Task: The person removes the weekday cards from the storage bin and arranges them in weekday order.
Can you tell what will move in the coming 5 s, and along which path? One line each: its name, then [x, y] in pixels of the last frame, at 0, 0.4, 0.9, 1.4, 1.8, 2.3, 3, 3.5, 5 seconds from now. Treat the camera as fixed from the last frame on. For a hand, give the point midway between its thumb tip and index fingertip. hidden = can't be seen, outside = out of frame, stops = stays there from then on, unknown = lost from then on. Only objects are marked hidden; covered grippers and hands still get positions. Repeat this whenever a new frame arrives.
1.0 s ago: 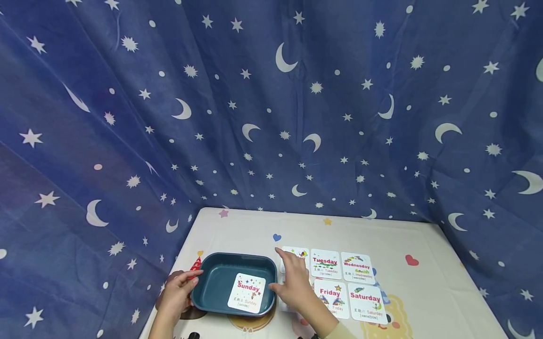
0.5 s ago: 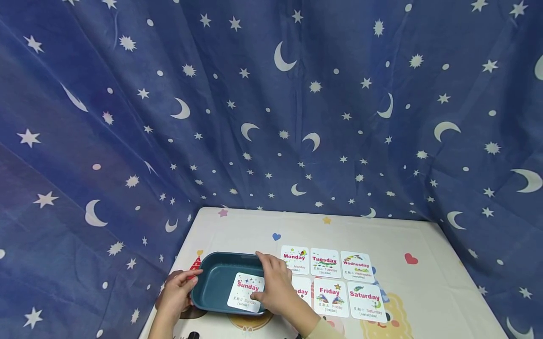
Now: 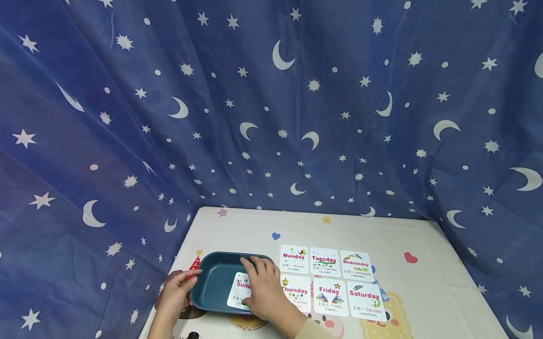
white Sunday flashcard: [245, 293] [244, 293] [244, 293] [244, 293] [244, 292] [243, 291] [243, 291] [243, 290] [267, 279]
right hand: [241, 279] [238, 280] [240, 285] [243, 286] [242, 287] [241, 285] [241, 281] [243, 276] [271, 265]

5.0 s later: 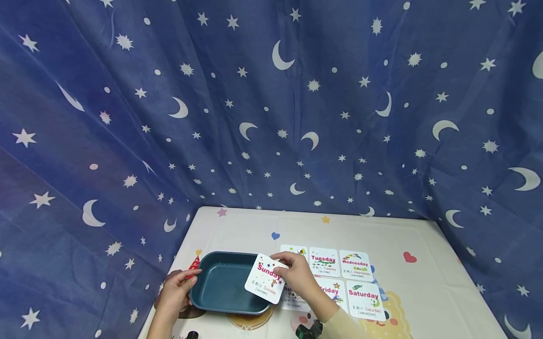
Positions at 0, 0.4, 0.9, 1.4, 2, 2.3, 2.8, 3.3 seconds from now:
white Sunday flashcard: [266, 279] [284, 286] [296, 302] [294, 321] [293, 329] stops
right hand: [271, 264] [287, 272] [296, 288] [294, 307] [295, 315] stops

